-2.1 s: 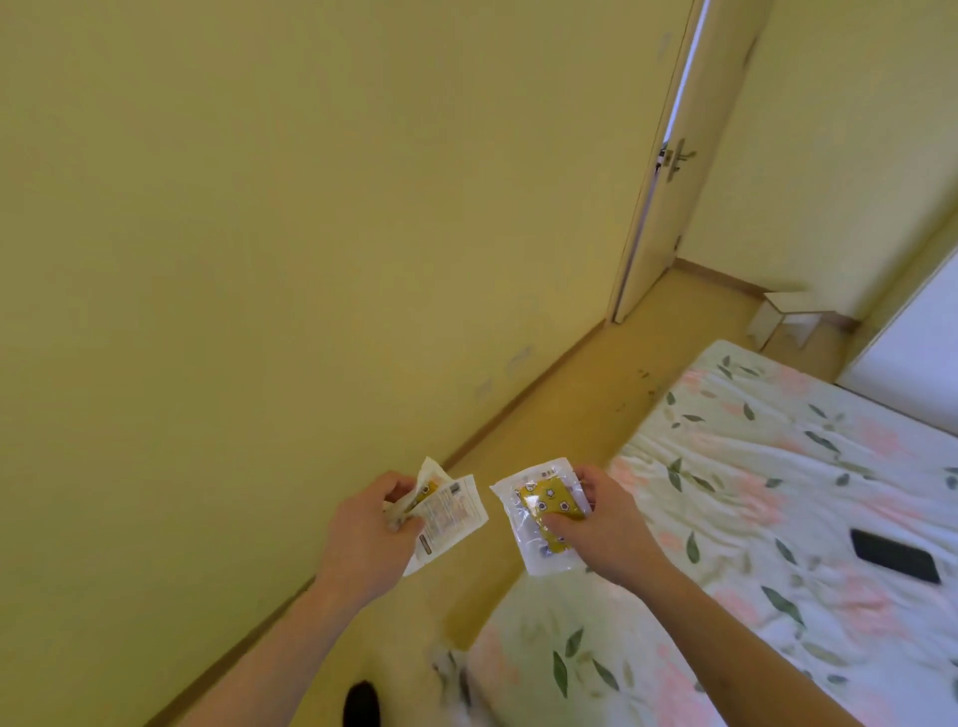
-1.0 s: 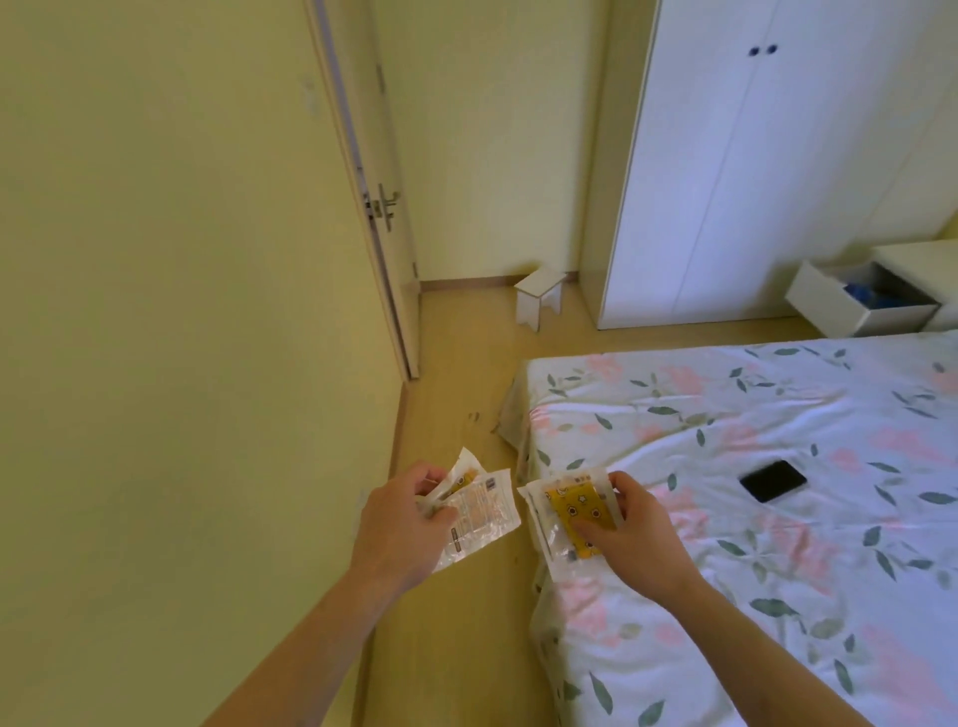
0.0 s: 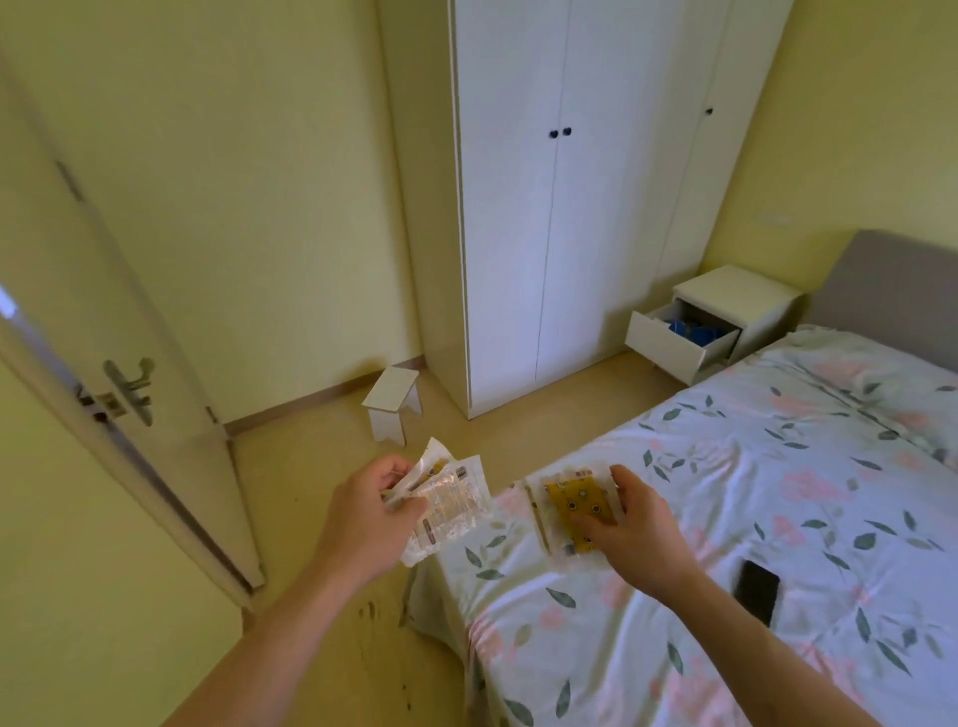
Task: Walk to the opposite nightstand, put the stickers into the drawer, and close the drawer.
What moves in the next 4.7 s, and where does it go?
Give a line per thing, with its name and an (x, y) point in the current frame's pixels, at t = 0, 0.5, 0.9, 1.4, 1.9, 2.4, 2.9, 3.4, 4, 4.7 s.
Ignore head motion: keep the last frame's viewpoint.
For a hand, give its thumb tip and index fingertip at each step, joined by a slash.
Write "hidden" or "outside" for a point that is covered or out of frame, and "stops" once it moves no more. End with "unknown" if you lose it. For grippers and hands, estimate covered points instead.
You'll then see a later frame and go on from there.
bunch of sticker packets with white printed backs: (445, 501) (397, 356) (376, 306) (383, 284) (461, 256) (536, 231) (590, 218) (649, 228) (664, 227) (662, 264)
bunch of yellow sticker packets: (576, 510) (480, 371) (440, 316) (432, 295) (501, 277) (579, 245) (636, 237) (695, 242) (715, 260) (711, 296)
left hand: (428, 498)/(425, 478) (386, 354)/(386, 338) (366, 303)/(367, 291) (377, 280)/(380, 270) (456, 251)/(460, 244) (531, 227)/(535, 221) (588, 213)/(591, 211) (647, 220)/(648, 221) (658, 222)/(658, 226) (659, 259)/(659, 263)
right hand: (577, 516)/(590, 486) (481, 374)/(487, 362) (439, 314)/(447, 302) (431, 295)/(439, 287) (501, 277)/(508, 270) (578, 242)/(588, 238) (636, 235)/(641, 233) (698, 240)/(696, 240) (715, 258)/(717, 261) (713, 294)/(712, 296)

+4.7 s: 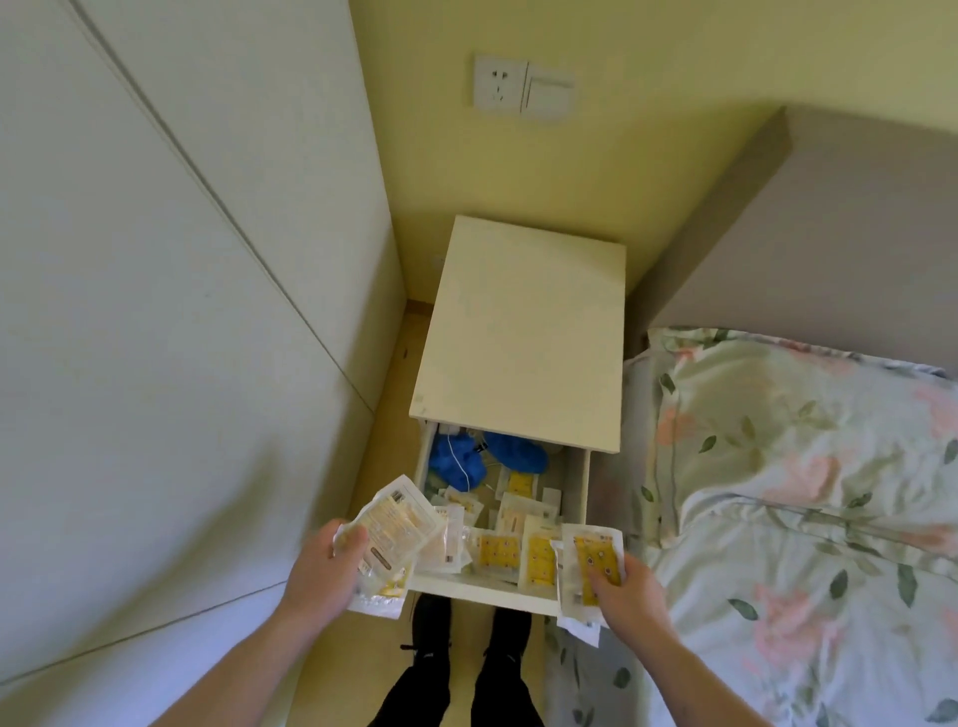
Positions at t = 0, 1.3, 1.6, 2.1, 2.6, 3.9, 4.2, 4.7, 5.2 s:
bunch of sticker packets with white printed backs: (389, 540) (430, 521) (439, 520) (440, 517) (479, 525) (444, 525) stops
bunch of yellow sticker packets: (590, 574) (538, 552) (523, 544) (525, 548) (515, 567) (540, 549) stops
white nightstand drawer: (497, 547) (497, 547) (497, 547) (497, 547) (497, 547) (497, 547) (497, 547) (488, 553) (494, 493)
left hand: (363, 524)/(371, 533) (412, 513)/(414, 512) (421, 512)/(425, 511) (420, 510)/(426, 512) (463, 521)/(474, 519) (467, 553)/(460, 530) (440, 553)/(431, 527) (395, 576)/(394, 585) (419, 499)/(418, 506)
right hand: (590, 565)/(589, 567) (553, 564)/(550, 518) (556, 572)/(545, 526) (535, 562)/(529, 528) (519, 535)/(516, 529) (547, 585)/(536, 550) (543, 583)/(543, 544) (560, 594)/(581, 592) (569, 518)/(607, 511)

